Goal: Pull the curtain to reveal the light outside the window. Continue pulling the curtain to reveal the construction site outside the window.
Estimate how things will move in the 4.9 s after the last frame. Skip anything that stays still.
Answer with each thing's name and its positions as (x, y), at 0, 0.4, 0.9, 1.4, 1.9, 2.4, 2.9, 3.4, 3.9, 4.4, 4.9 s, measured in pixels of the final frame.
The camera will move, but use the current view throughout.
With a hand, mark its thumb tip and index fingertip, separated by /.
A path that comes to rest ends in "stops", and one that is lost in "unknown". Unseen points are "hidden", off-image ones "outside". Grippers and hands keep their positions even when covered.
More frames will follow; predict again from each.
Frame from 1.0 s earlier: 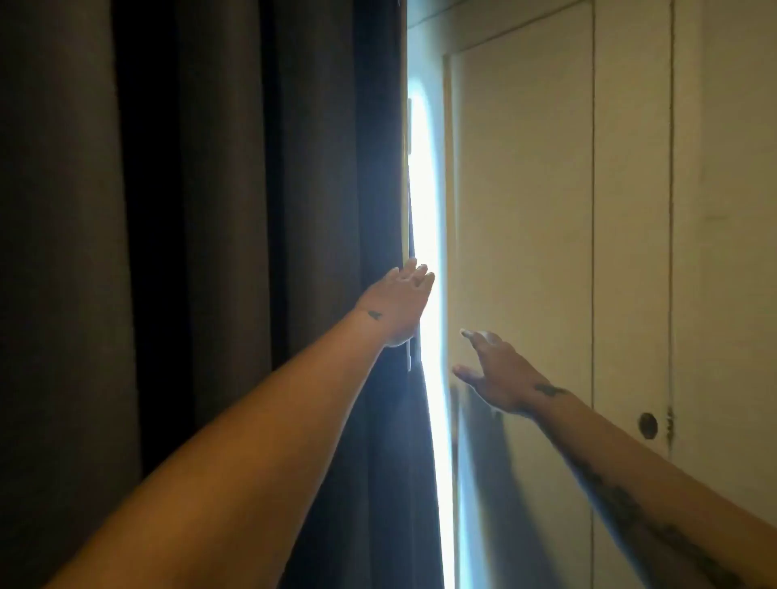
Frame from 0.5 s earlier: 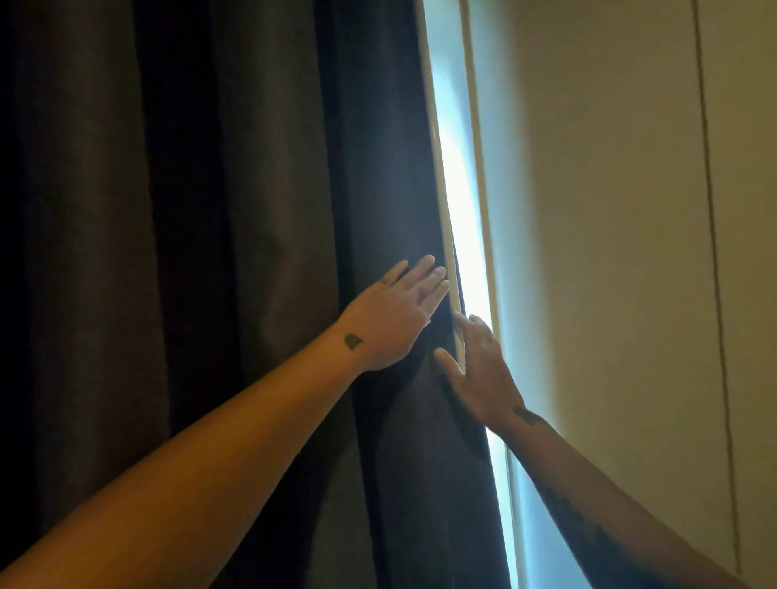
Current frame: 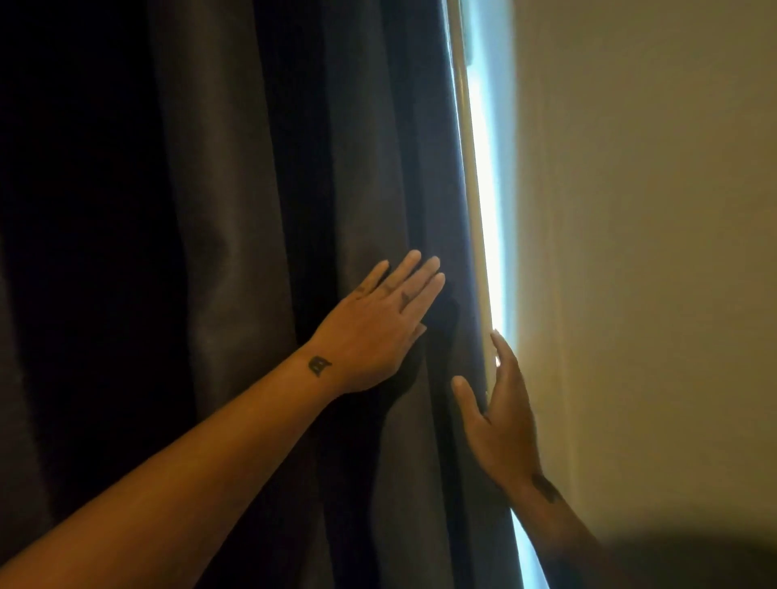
dark grey curtain: (249, 279) (249, 279) (164, 341) outside outside outside hidden hidden hidden hidden hidden
left hand: (426, 314)/(443, 257) (453, 340)/(462, 320) (390, 363)/(379, 355) (324, 397)/(294, 394) (204, 467)/(228, 412) outside unknown
right hand: (450, 369)/(488, 324) (429, 421)/(450, 373) (391, 451)/(414, 394) (289, 512)/(326, 416) outside/(213, 510) outside unknown

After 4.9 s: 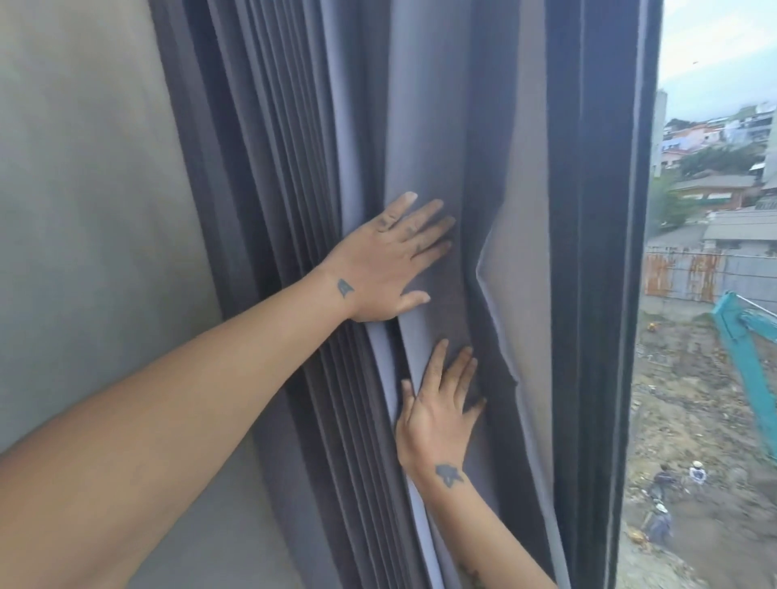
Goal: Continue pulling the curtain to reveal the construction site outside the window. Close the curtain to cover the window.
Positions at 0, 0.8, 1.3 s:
dark grey curtain: (364, 279) (272, 250) (273, 239)
left hand: (433, 292)/(445, 234) (308, 257)/(321, 217) (303, 260)/(316, 221)
right hand: (404, 379)/(447, 342) (298, 318)/(324, 293) (292, 323)/(316, 298)

